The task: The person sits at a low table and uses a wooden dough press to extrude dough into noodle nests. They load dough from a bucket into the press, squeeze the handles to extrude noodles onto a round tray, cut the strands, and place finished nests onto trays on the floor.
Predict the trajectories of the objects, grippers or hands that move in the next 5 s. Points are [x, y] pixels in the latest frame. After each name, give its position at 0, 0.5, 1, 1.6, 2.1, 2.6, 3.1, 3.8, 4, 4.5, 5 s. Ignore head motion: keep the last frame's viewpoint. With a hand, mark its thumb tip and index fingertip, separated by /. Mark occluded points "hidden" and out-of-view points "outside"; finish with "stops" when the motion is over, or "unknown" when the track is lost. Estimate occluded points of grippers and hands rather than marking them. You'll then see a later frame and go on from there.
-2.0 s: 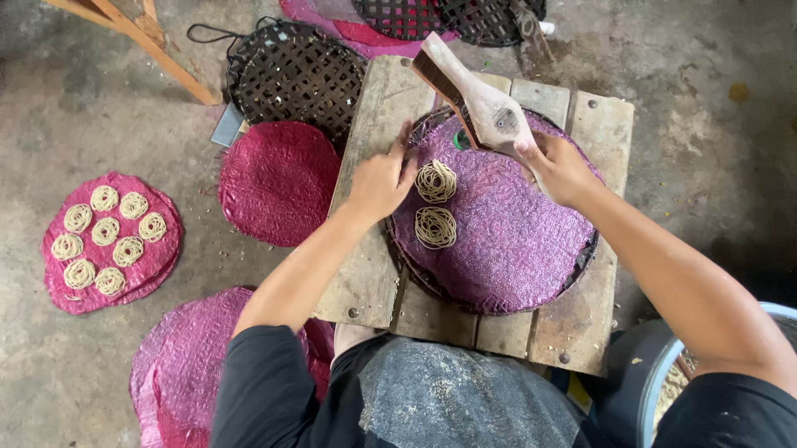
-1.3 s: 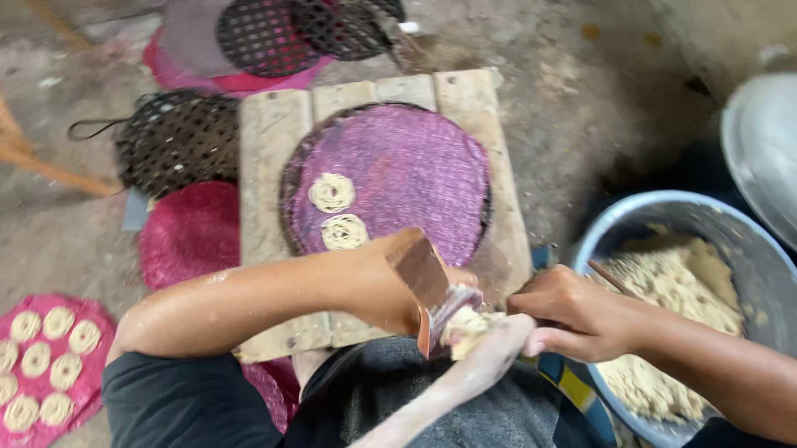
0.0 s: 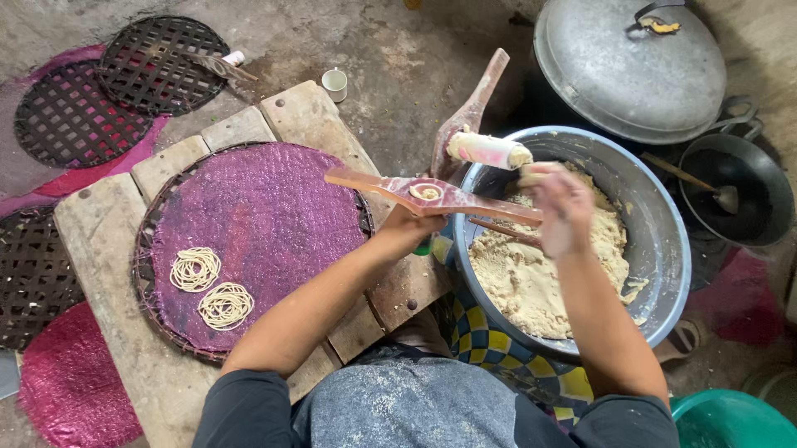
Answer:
wooden dough press: [442, 184] [430, 196] [432, 208] [395, 194] [490, 222] [500, 216] [509, 218] [507, 210] [509, 218] [508, 213] [534, 178]
wooden dough spatula: [504, 230] [504, 230] [509, 238] [514, 245] [513, 270] [513, 298] [601, 254] [626, 237] [610, 258] [607, 258] [558, 244]
left hand: [442, 226]/[442, 205] [450, 221]/[439, 179] [449, 238]/[418, 168] [409, 227]/[407, 219] [507, 238]/[505, 217] [513, 230]/[511, 196] [508, 242]/[522, 193] [522, 246]/[536, 202] [520, 247]/[535, 204] [520, 242]/[534, 201] [529, 207]/[522, 126]
right hand: [540, 177]/[533, 173] [493, 204]/[491, 192] [461, 234]/[438, 222] [545, 261]/[542, 245] [512, 260]/[511, 264] [531, 308]/[520, 298] [602, 264]/[593, 252] [613, 248]/[592, 226] [568, 247]/[560, 235] [571, 245]/[565, 231] [554, 260]/[553, 244]

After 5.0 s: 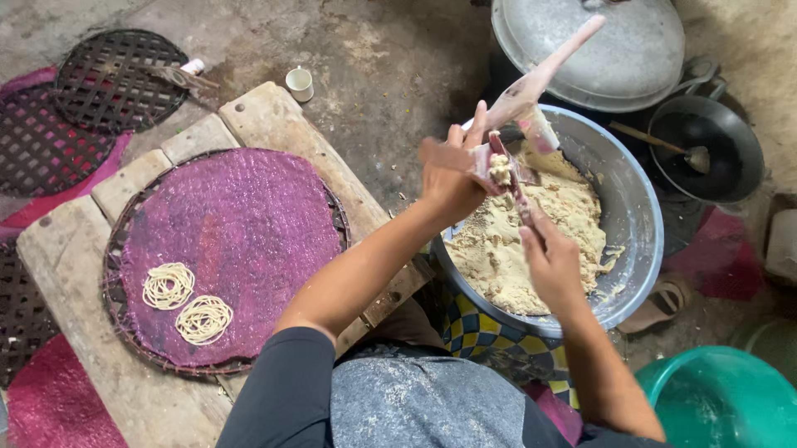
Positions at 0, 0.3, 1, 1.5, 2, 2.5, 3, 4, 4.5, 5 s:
wooden dough press: [496, 152] [449, 116] [278, 309] [272, 232] [294, 201] [249, 230] [186, 263] [172, 263] [206, 231] [185, 228]
round woven tray with purple liner: [227, 259] [227, 259] [227, 259] [227, 259] [227, 232] [235, 247] [240, 239] stops
wooden dough spatula: [526, 214] [544, 209] [483, 228] [413, 250] stops
left hand: [496, 182]/[478, 101] [456, 149]/[446, 127] [307, 312]/[301, 289] [258, 277]/[258, 237] [74, 212]/[67, 187] [185, 340]/[119, 322] [37, 300]/[22, 275] [17, 313]/[38, 286] [113, 266]/[183, 244] [45, 302]/[72, 260]
right hand: [525, 231]/[523, 215] [550, 236]/[548, 227] [313, 350]/[257, 315] [325, 278]/[294, 263] [329, 279]/[305, 236] [304, 279]/[281, 250] [244, 230]/[284, 261] [220, 248]/[289, 260] [242, 231]/[264, 233] [220, 228]/[248, 245]

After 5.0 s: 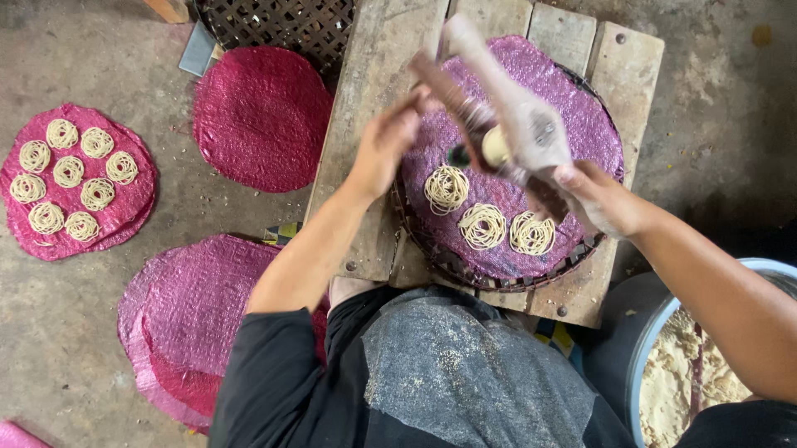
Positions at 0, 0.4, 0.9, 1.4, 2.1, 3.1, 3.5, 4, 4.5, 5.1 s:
wooden dough press: [517, 131] [478, 88] [471, 84] [497, 80] [532, 113] [547, 155] [571, 143] [601, 131] [604, 198] [628, 193]
left hand: [418, 98]/[434, 72] outside/[391, 4] outside outside [430, 44]/[465, 36] [452, 51]/[474, 78] [495, 53]/[540, 78] [506, 142]/[514, 117] [525, 81]/[586, 93] [555, 81]/[575, 121]
right hand: [560, 171]/[525, 185] [518, 109]/[520, 159] [511, 102]/[517, 153] [537, 101]/[532, 134] [571, 144]/[542, 171] [578, 176]/[577, 211] [604, 167]/[598, 192] [626, 165]/[611, 156] [649, 223]/[615, 243] [656, 216]/[656, 236]

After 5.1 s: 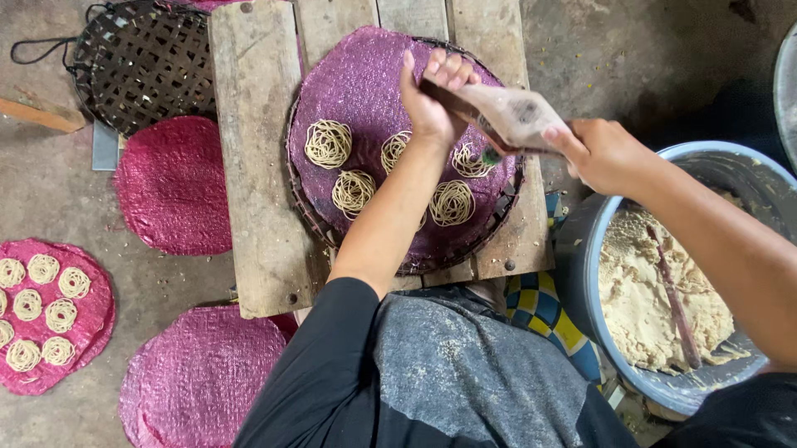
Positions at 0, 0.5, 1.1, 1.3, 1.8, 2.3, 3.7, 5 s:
wooden dough press: [511, 121] [517, 108] [527, 92] [558, 89] [663, 184] [675, 188] [618, 157] [639, 269]
round woven tray with purple liner: [405, 152] [405, 152] [405, 152] [405, 152] [405, 152] [405, 152] [415, 183] [396, 195]
left hand: [398, 42]/[431, 73] [413, 36]/[440, 58] [466, 79]/[474, 84] [457, 137]/[459, 102] [422, 139]/[442, 107] [323, 238]/[294, 210] [396, 92]/[384, 54] [584, 280]/[597, 293]
right hand: [544, 133]/[561, 151] [551, 123]/[562, 132] [556, 120]/[556, 116] [590, 122]/[568, 121] [684, 254]/[629, 247] [680, 243]/[628, 214] [593, 223]/[577, 209] outside

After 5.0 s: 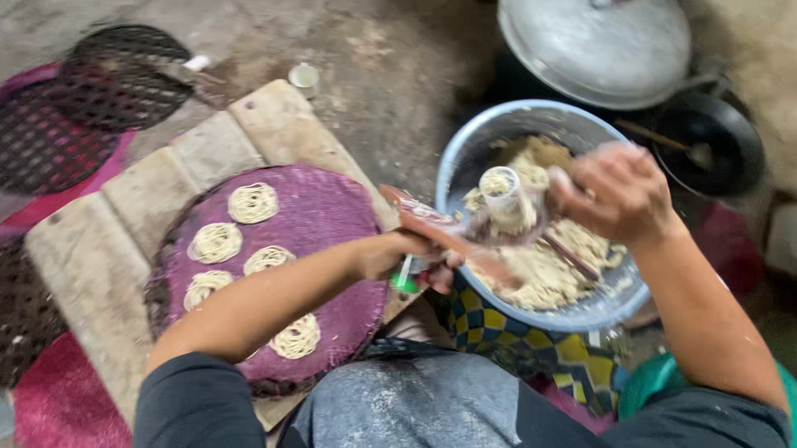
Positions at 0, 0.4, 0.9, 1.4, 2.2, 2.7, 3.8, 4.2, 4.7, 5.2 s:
wooden dough press: [467, 227] [501, 201] [484, 212] [482, 206] [374, 212] [370, 235] [429, 207] [459, 219] [474, 194] [478, 176]
wooden dough spatula: [567, 255] [567, 255] [567, 255] hidden hidden [520, 224] [522, 243] [499, 281] [593, 267] [591, 217]
left hand: [433, 260]/[456, 263] [495, 243]/[502, 231] [490, 250]/[474, 164] [487, 242]/[463, 166] [390, 254]/[389, 240] [386, 272]/[385, 253] [445, 240]/[445, 238] [468, 256]/[463, 243] [479, 216]/[476, 177] [491, 208]/[498, 169]
right hand: [553, 185]/[552, 182] [530, 200]/[541, 181] [542, 179]/[543, 171] [497, 191]/[490, 185] [435, 227]/[437, 229] [503, 259]/[487, 250] [539, 254]/[535, 249] [517, 295]/[502, 283] [605, 273]/[585, 266] [577, 214]/[572, 210]

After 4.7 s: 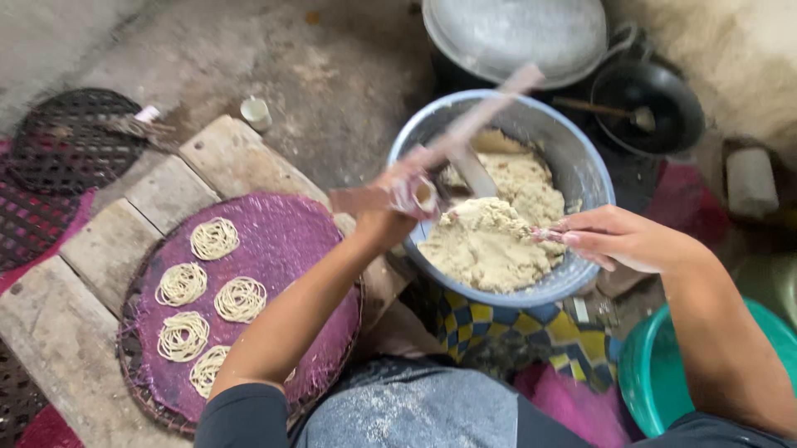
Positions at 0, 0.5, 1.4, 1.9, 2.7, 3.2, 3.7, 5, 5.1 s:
wooden dough press: [423, 187] [425, 169] [417, 136] [415, 137] [426, 177] [424, 131] [383, 111] [231, 289] [217, 268]
round woven tray with purple liner: [239, 311] [239, 311] [239, 311] [239, 311] [239, 311] [239, 311] [239, 311] [239, 311] [227, 281]
wooden dough spatula: [548, 235] [527, 187] [474, 203] [503, 185] [518, 190] [470, 177] [517, 172] [376, 224] [376, 224]
left hand: [431, 206]/[422, 170] [442, 197]/[443, 159] [433, 149]/[411, 100] [426, 151]/[397, 90] [445, 211]/[446, 162] [441, 145]/[421, 92] [402, 141]/[372, 98] [183, 346]/[134, 329] [165, 369]/[103, 376]
right hand: [558, 237]/[541, 236] [514, 185]/[511, 182] [482, 217]/[478, 192] [503, 196]/[494, 194] [471, 205]/[462, 191] [478, 196]/[474, 175] [517, 193]/[512, 166] [300, 319]/[264, 299] [293, 322]/[248, 304]

